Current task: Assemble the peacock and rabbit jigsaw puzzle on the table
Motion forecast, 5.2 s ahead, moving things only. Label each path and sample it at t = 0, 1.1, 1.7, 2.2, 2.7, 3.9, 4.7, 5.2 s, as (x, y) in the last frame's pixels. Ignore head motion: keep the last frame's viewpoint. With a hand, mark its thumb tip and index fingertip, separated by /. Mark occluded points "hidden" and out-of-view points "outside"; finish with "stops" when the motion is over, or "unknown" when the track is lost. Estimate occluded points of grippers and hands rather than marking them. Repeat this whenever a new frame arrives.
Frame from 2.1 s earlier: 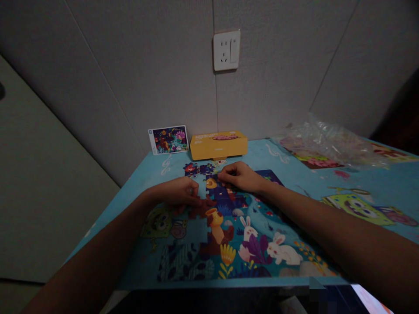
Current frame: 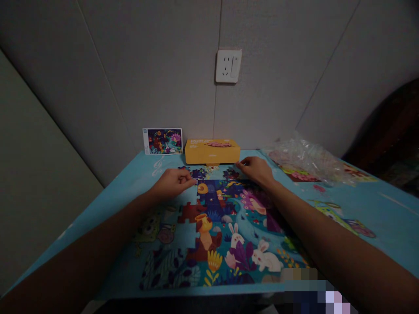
dark blue patterned puzzle piece: (230, 174) (208, 177) (202, 177) (203, 177) (205, 176) (206, 179) (193, 195) (191, 196)
left hand: (197, 182)/(189, 188) (207, 188)/(213, 167) (204, 185)/(207, 171) (205, 186)/(208, 171) (204, 185)/(207, 170) (201, 183)/(205, 174) (196, 192)/(191, 192) (195, 196)/(195, 192)
right hand: (237, 163)/(240, 166) (213, 172)/(215, 183) (232, 163)/(230, 169) (228, 175)/(228, 170) (231, 171)/(231, 168) (212, 182)/(206, 173) (207, 205)/(197, 201) (206, 208)/(194, 203)

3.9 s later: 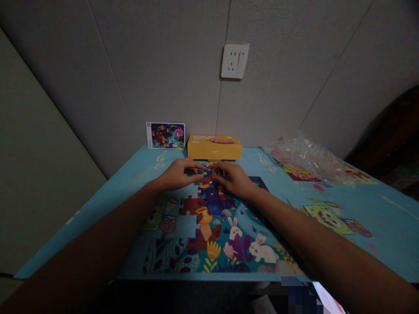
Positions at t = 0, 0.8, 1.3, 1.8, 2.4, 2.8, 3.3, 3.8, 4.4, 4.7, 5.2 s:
dark blue patterned puzzle piece: (208, 174) (194, 189) (193, 190) stops
purple and red puzzle piece: hidden (232, 170) (232, 170) (232, 170) (232, 170) (232, 170) (225, 170) (204, 179) (207, 185) (207, 186) (210, 178)
left hand: (203, 177)/(207, 169) (197, 186)/(192, 186) (196, 190)/(197, 186) (195, 192)/(198, 183) (188, 194)/(196, 169) (190, 181)/(188, 160) (189, 174)/(189, 162) (200, 173)/(205, 174) (204, 176)/(205, 171) (205, 177)/(202, 171) (205, 172)/(205, 162)
right hand: (214, 177)/(208, 168) (208, 199)/(198, 194) (206, 202)/(196, 197) (205, 202)/(195, 196) (206, 197)/(200, 194) (213, 186)/(211, 187) (223, 170)/(225, 175) (210, 177)/(210, 180) (209, 182)/(215, 185) (209, 184)/(216, 187) (211, 174)/(213, 176)

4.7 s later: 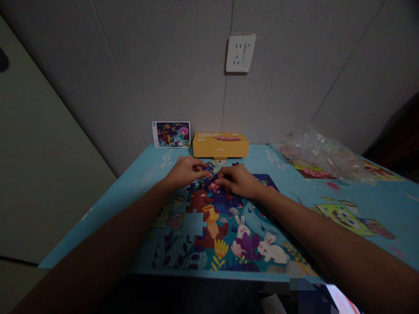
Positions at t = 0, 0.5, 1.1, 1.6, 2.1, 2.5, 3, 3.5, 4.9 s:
purple and red puzzle piece: (213, 184) (216, 176) (216, 171) (214, 169) (214, 174) (214, 175) (212, 175) (181, 186) (182, 197)
left hand: (210, 175)/(207, 169) (211, 170)/(211, 160) (212, 182)/(219, 166) (210, 179)/(214, 167) (210, 176)/(211, 174) (210, 177)/(211, 175) (212, 176)/(212, 172) (184, 188)/(172, 186) (183, 194)/(174, 194)
right hand: (215, 182)/(222, 185) (217, 172)/(219, 174) (217, 173)/(219, 159) (218, 176)/(220, 160) (218, 177)/(218, 169) (219, 178)/(220, 176) (216, 176)/(218, 183) (219, 171)/(225, 181) (219, 171)/(228, 182)

